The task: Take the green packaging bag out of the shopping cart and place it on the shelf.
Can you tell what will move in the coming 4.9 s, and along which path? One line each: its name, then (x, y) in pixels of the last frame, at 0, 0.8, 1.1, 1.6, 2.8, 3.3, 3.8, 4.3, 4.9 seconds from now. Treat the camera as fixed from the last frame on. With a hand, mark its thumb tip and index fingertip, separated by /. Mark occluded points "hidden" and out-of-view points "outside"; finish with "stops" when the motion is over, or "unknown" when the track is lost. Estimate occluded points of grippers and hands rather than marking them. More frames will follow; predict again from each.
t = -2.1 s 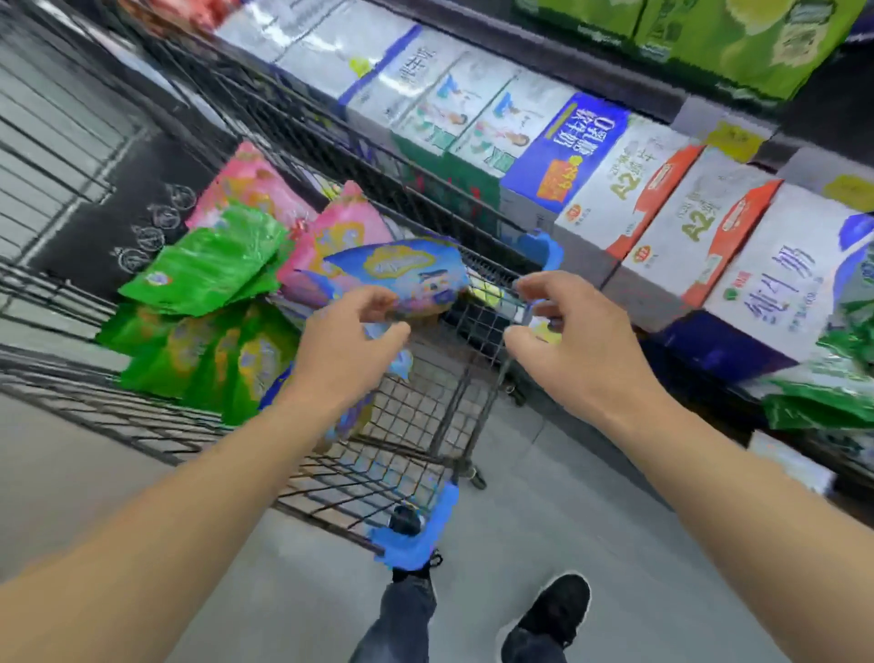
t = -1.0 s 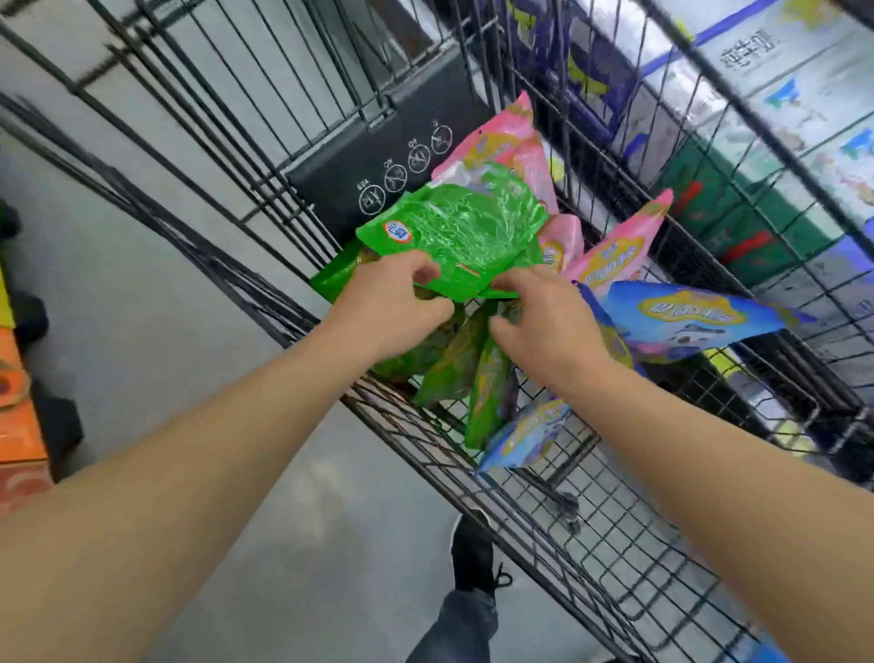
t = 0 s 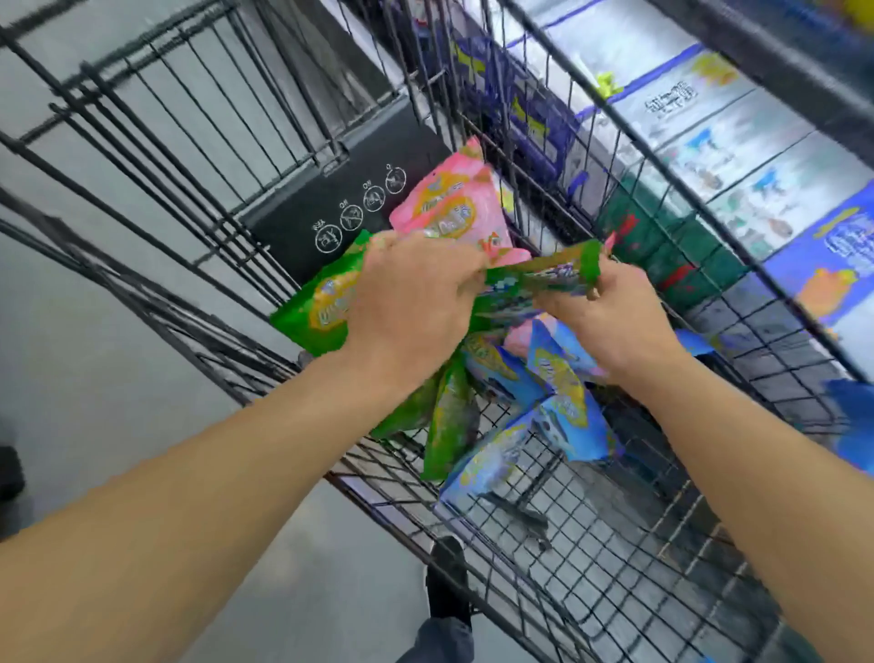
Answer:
green cheese stick bag: (512, 284) outside outside outside outside outside stops
green cheese stick bag: (469, 300) (469, 300) (469, 300) (469, 300) (469, 300) (469, 300) (469, 300) (469, 300) (429, 280)
left hand: (473, 274)/(469, 287) outside outside outside outside outside outside (702, 438)/(662, 359) (396, 329)/(392, 278)
right hand: (534, 293)/(524, 282) outside outside outside outside outside outside (782, 457)/(768, 381) (478, 359)/(479, 327)

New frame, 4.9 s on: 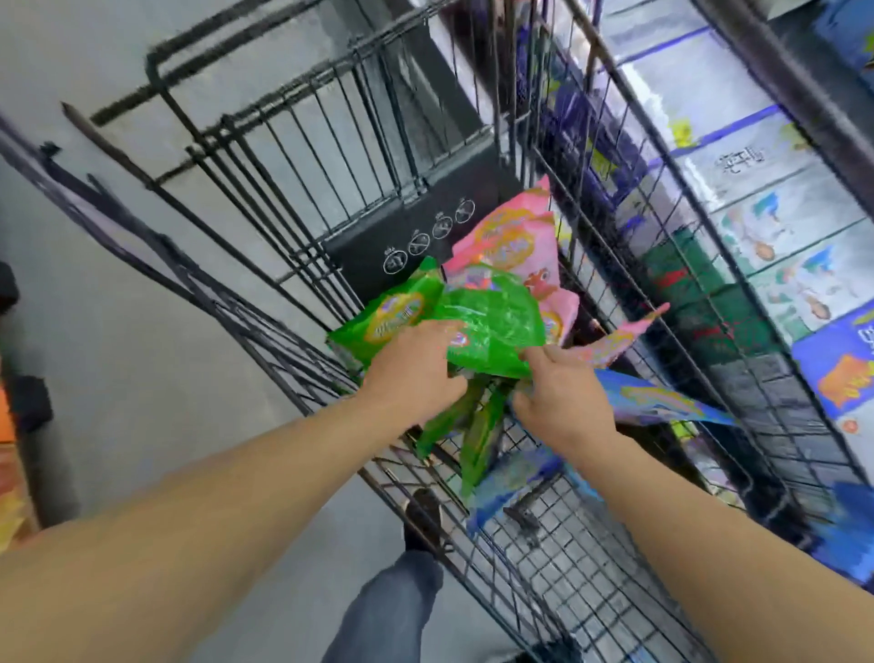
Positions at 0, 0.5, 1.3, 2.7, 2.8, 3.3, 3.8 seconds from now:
green cheese stick bag: (489, 323) (469, 316) outside hidden outside outside outside
left hand: (462, 379)/(460, 323) (440, 352)/(429, 285) outside outside outside outside outside
right hand: (525, 406)/(529, 374) (543, 329)/(536, 341) unknown

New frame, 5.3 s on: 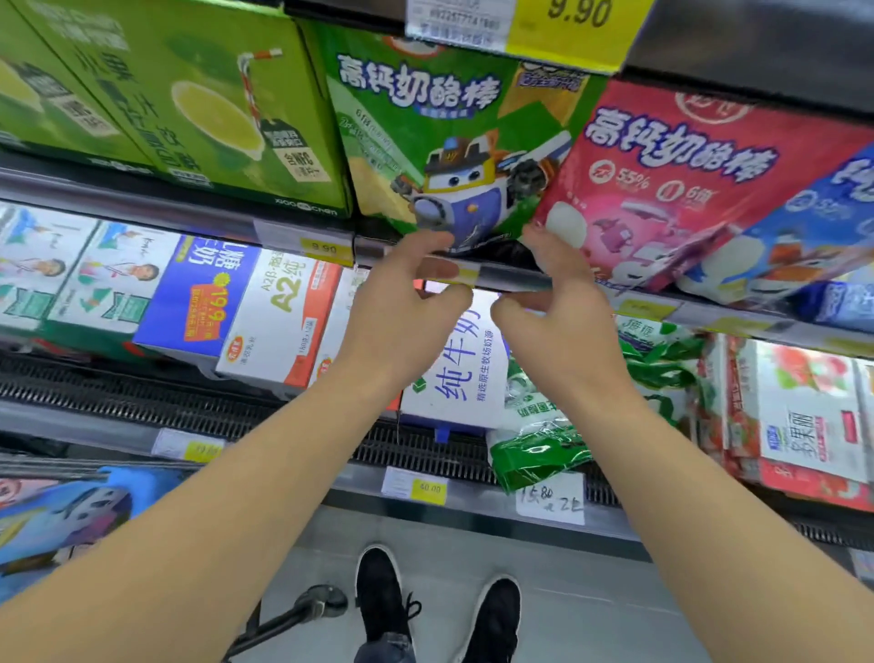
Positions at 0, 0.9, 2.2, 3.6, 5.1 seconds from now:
pink cheese stick bag: (669, 185) (706, 207) (619, 192) (584, 166) (611, 172)
blue cheese stick bag: (806, 232) (806, 232) outside outside outside
left hand: (464, 289)/(459, 234) (594, 242)/(595, 230) (778, 312)/(724, 229) (575, 318)/(579, 271) (560, 309)/(542, 246)
right hand: (502, 298)/(519, 222) (777, 244)/(762, 250) outside (761, 321)/(758, 305) (722, 334)/(735, 290)

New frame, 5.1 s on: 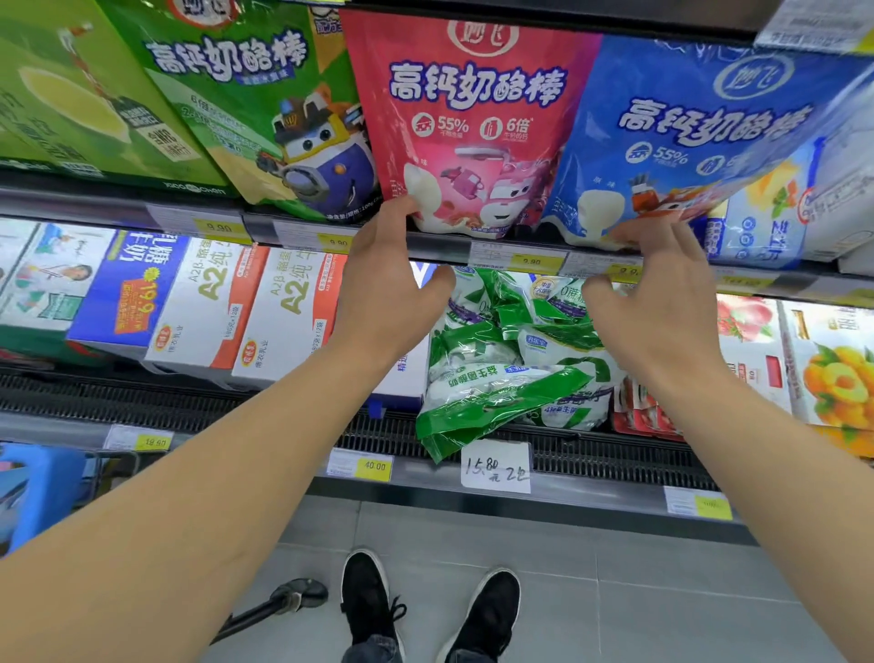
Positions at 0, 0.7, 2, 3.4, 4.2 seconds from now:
green cheese stick bag: (266, 109) (300, 108) (293, 106) (290, 125) (290, 125)
pink cheese stick bag: (471, 126) (509, 128) (528, 124) (460, 139) (464, 166)
blue cheese stick bag: (690, 144) (481, 133) (481, 133) (736, 149) (728, 152)
left hand: (442, 266)/(420, 206) (331, 216)/(271, 152) (369, 263)/(373, 194) (544, 281)/(508, 161) (488, 342)/(432, 233)
right hand: (597, 276)/(610, 233) (448, 266)/(454, 213) (443, 253)/(427, 180) (659, 225)/(730, 74) (606, 379)/(639, 255)

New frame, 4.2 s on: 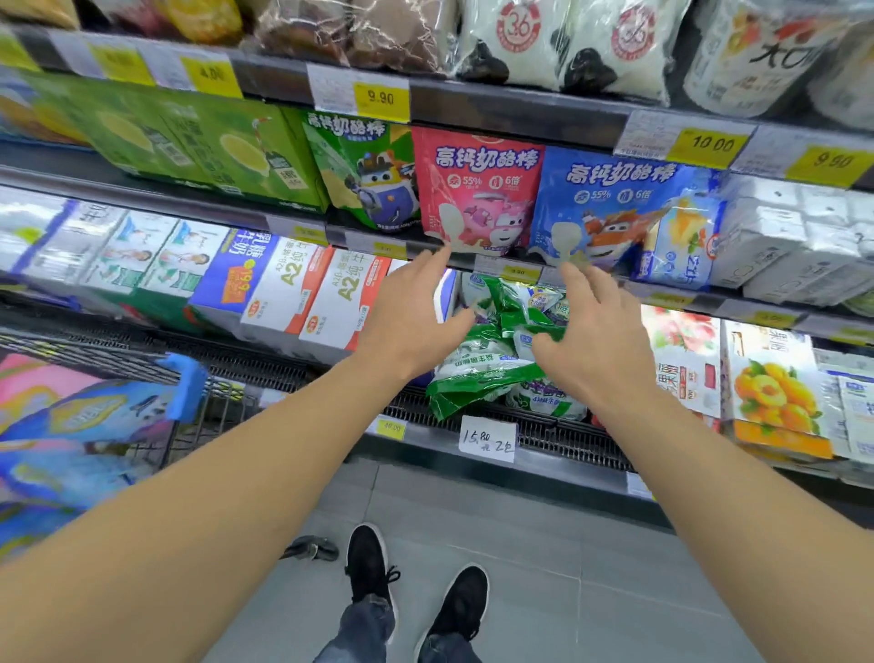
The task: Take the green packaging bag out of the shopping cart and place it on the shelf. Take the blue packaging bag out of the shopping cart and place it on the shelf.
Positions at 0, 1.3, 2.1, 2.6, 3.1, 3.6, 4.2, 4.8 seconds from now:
black wire shopping cart: (96, 431) outside outside (11, 605) outside outside outside outside
left hand: (469, 305)/(443, 242) outside outside outside outside outside outside outside
right hand: (539, 335)/(566, 264) outside outside outside outside outside outside outside

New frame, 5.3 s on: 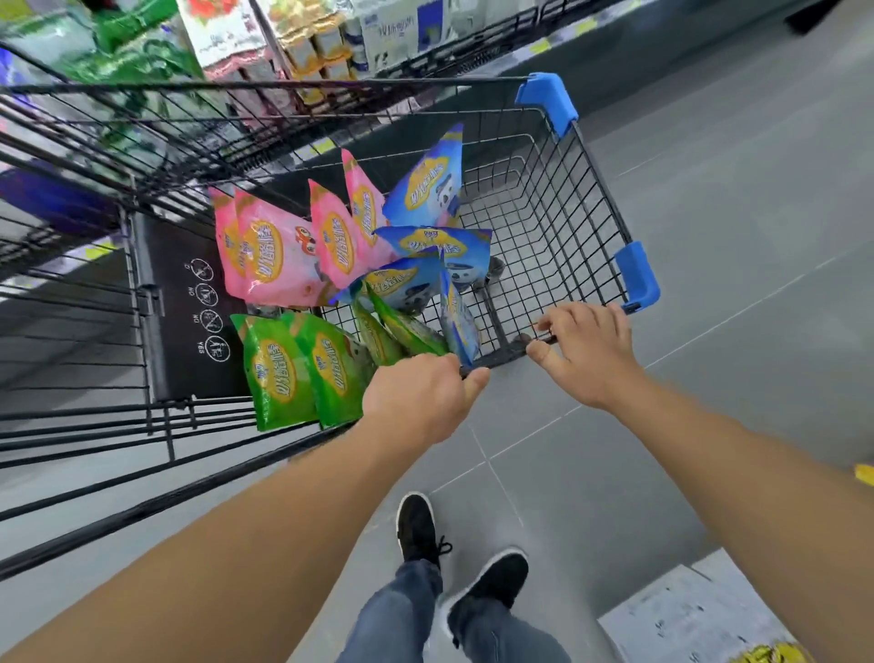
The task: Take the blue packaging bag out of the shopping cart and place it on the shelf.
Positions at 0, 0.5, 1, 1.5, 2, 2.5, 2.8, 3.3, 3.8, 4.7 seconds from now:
black wire shopping cart: (355, 267) (510, 161) (643, 79) (739, 26) outside outside outside outside outside outside
left hand: (484, 365)/(445, 388) (634, 248)/(591, 277) (778, 151)/(733, 181) outside/(846, 119) outside outside outside outside outside outside
right hand: (531, 343)/(539, 327) (665, 232)/(662, 225) (789, 144)/(783, 142) outside outside outside outside outside outside outside

